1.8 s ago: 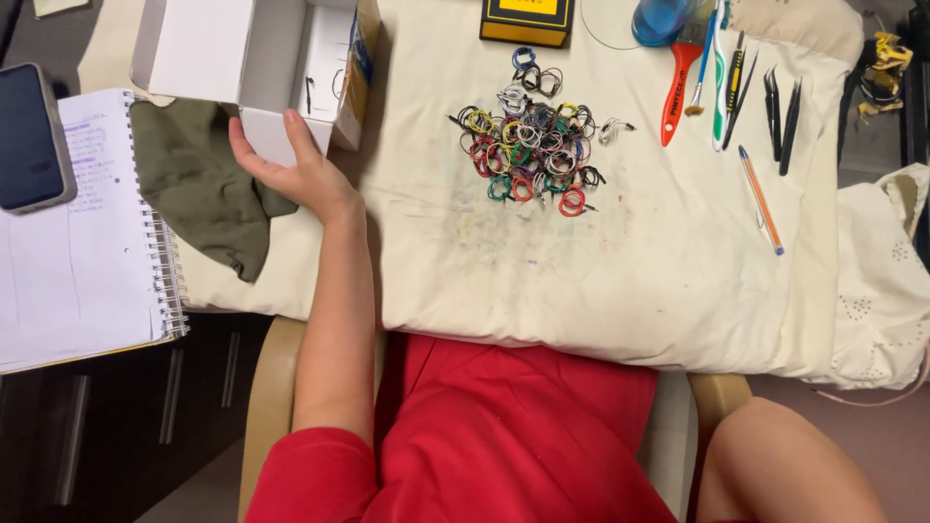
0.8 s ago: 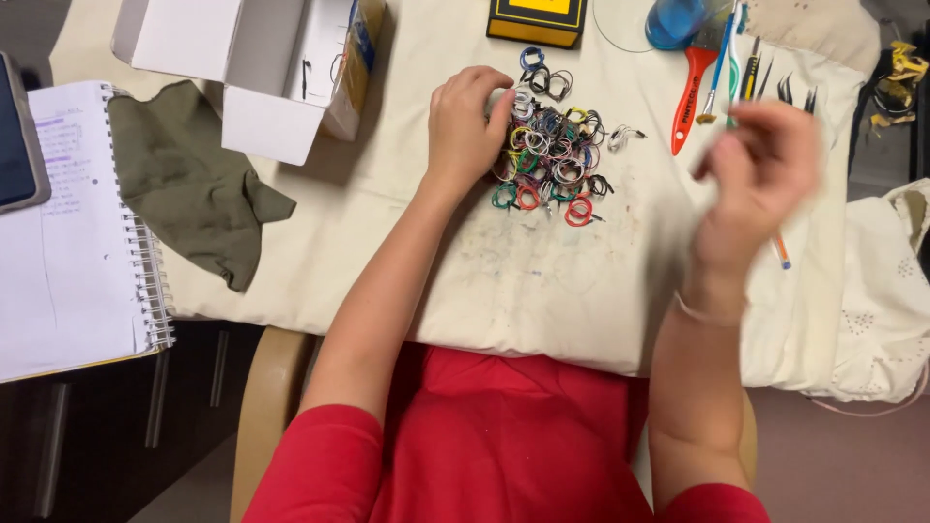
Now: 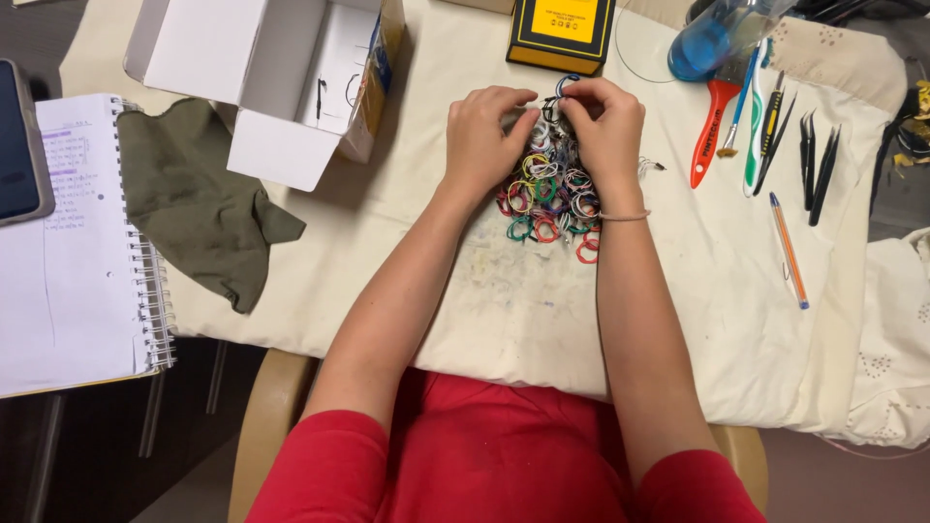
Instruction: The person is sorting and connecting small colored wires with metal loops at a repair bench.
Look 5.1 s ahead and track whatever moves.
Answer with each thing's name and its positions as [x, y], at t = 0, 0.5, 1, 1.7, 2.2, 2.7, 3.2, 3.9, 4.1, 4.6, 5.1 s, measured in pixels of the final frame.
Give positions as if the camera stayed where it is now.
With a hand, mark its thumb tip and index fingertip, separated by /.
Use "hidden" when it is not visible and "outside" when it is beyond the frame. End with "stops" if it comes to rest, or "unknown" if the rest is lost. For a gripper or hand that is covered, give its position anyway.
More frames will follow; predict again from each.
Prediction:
black jumper wire: [551, 108] [572, 93] [569, 100] [545, 97] [549, 102] [577, 94] [618, 81] [645, 82] [641, 78] [602, 97] [642, 94]
left hand: [532, 111]/[536, 101] [545, 109]/[545, 93] [553, 101]/[550, 90] [542, 97]/[539, 90] [540, 91]/[543, 86] [564, 86]/[570, 87] [606, 79]/[613, 87] [624, 95]/[623, 89] [615, 88]/[616, 90] [586, 100]/[579, 102] [622, 103]/[621, 102]
right hand: [560, 100]/[559, 94] [591, 85]/[591, 76] [580, 90]/[606, 79] [557, 101]/[556, 81] [557, 107]/[554, 101] [587, 98]/[605, 72] [618, 94]/[628, 87] [654, 88]/[670, 56] [656, 83]/[666, 71] [613, 103]/[622, 87] [648, 86]/[649, 65]

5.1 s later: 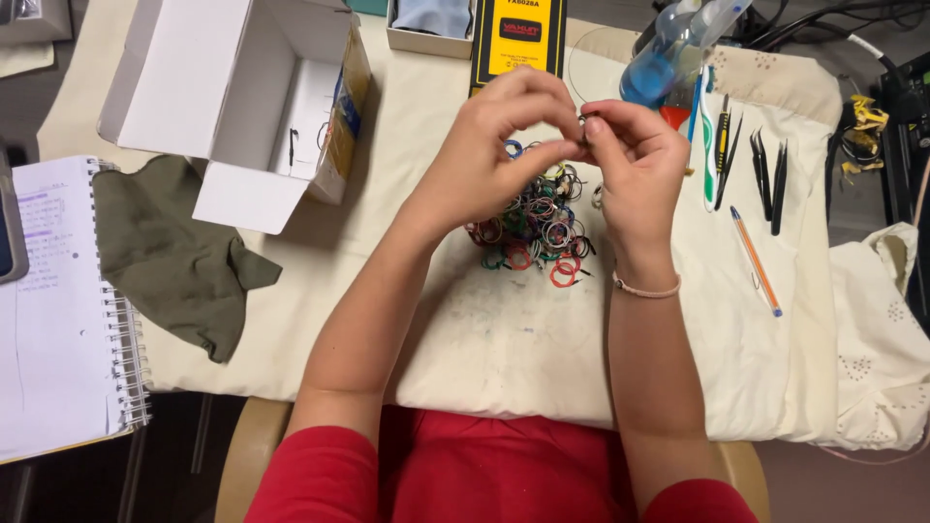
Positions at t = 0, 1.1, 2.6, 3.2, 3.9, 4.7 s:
black jumper wire: [583, 125] [594, 119] [579, 133] [545, 141] [433, 35] [552, 130]
left hand: [566, 134]/[565, 133] [572, 127]/[586, 119] [559, 115]/[552, 52] [534, 164]/[561, 123] [459, 38]/[499, 113] [530, 112]/[559, 105]
right hand: [593, 117]/[592, 99] [611, 117]/[618, 113] [582, 130]/[582, 112] [561, 154]/[555, 169] [623, 143]/[610, 175] [599, 148]/[589, 160]

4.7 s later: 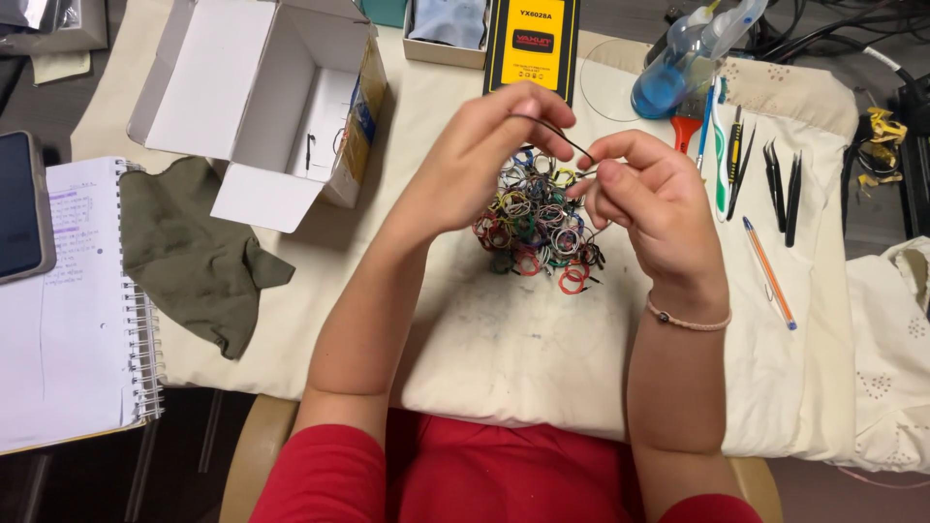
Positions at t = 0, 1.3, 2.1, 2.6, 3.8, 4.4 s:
black jumper wire: [564, 138] [308, 77] [303, 107] stops
white jumper wire: [611, 202] [611, 202] [597, 135] [618, 133] [597, 132] [607, 148]
left hand: [542, 120]/[571, 115] [308, 127]/[311, 124] [602, 140]/[594, 108] [603, 149]/[614, 131] [584, 139]/[585, 145] [591, 138]/[604, 134]
right hand: [610, 157]/[600, 168] [638, 200]/[642, 176] [597, 138]/[611, 127] [623, 134]/[634, 129] [591, 151]/[600, 152] [610, 142]/[623, 120]

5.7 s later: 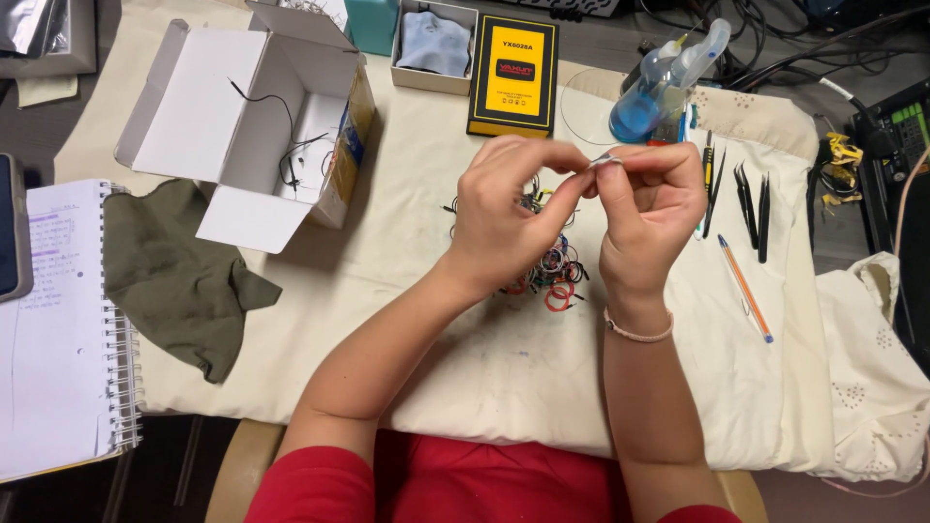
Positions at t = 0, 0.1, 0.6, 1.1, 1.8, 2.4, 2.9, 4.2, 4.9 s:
white jumper wire: [600, 161] [591, 167] [594, 165] [583, 171] [577, 164] [566, 174] [576, 167] [597, 159] [573, 173]
left hand: [583, 172]/[583, 168] [582, 170]/[571, 143] [586, 182]/[555, 154] [572, 164]/[581, 144] [559, 166]/[562, 166] [554, 167]/[558, 167] [566, 160]/[568, 163] [562, 183]/[575, 173] [564, 181]/[568, 167]
right hand: [606, 157]/[624, 167] [603, 160]/[617, 155] [602, 167]/[602, 158] [594, 178]/[628, 154] [581, 169]/[580, 157] [581, 161]/[575, 161] [594, 157]/[592, 153] [656, 153]/[705, 116] [582, 167]/[581, 172]

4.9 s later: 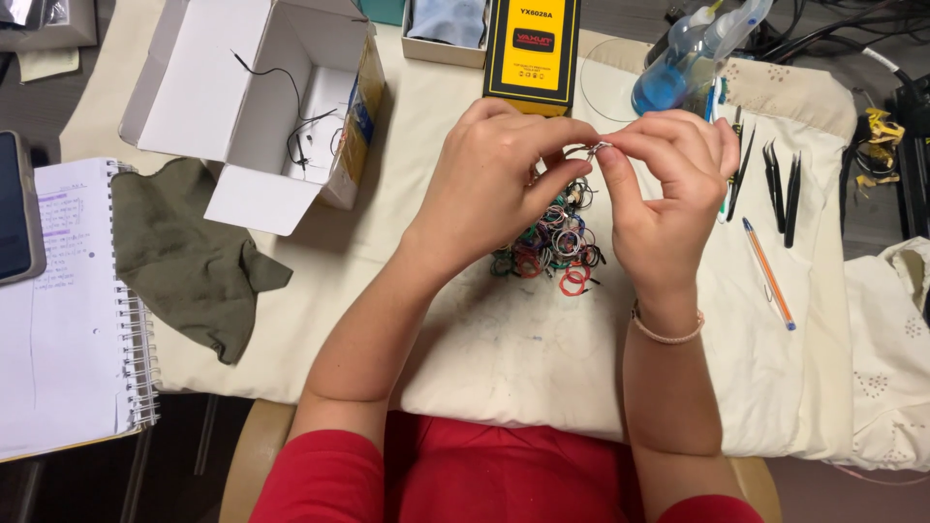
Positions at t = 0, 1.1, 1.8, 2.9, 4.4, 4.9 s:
white jumper wire: [596, 150] [606, 162] [612, 156] [608, 153] [613, 132] [530, 123]
left hand: [586, 158]/[591, 143] [598, 153]/[596, 156] [601, 150]/[599, 157] [567, 177]/[563, 169] [551, 137]/[532, 92] [363, 22]/[352, 11]
right hand: [606, 143]/[604, 149] [622, 137]/[620, 145] [618, 148]/[613, 144] [713, 166]/[695, 194] [699, 145]/[672, 170] [672, 147]/[665, 170]

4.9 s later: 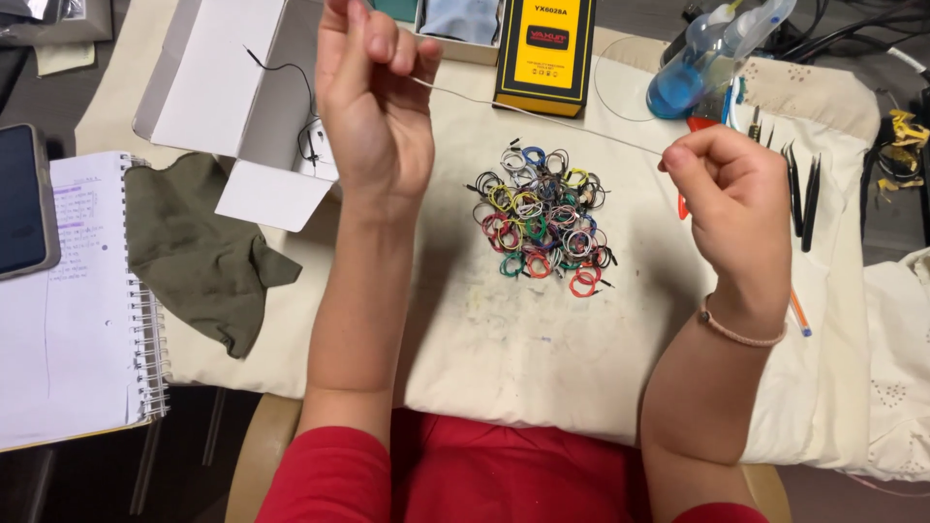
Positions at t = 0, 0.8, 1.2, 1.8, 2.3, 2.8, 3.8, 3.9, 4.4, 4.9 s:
white jumper wire: [545, 118] [325, 118] [330, 118] stops
brown jumper wire: [589, 190] [589, 190] [569, 179] [588, 127] [597, 136] [622, 126] [632, 88] [610, 80] [599, 150] [593, 155]
left hand: [377, 13]/[366, 2] [267, 40]/[287, 73] [328, 56]/[330, 91] [584, 145]/[576, 117] [578, 132]/[595, 123] [599, 120]/[611, 127] [492, 81]/[496, 112] [501, 81]/[513, 101] [586, 157]/[601, 155] [565, 155]/[607, 82]
right hand: [690, 144]/[683, 167] [595, 165]/[600, 127] [550, 182]/[552, 157] [601, 134]/[609, 133] [602, 137]/[606, 128] [650, 121]/[652, 118] [780, 103]/[776, 107] [772, 109]/[766, 108] [606, 152]/[609, 150] [654, 137]/[650, 140]

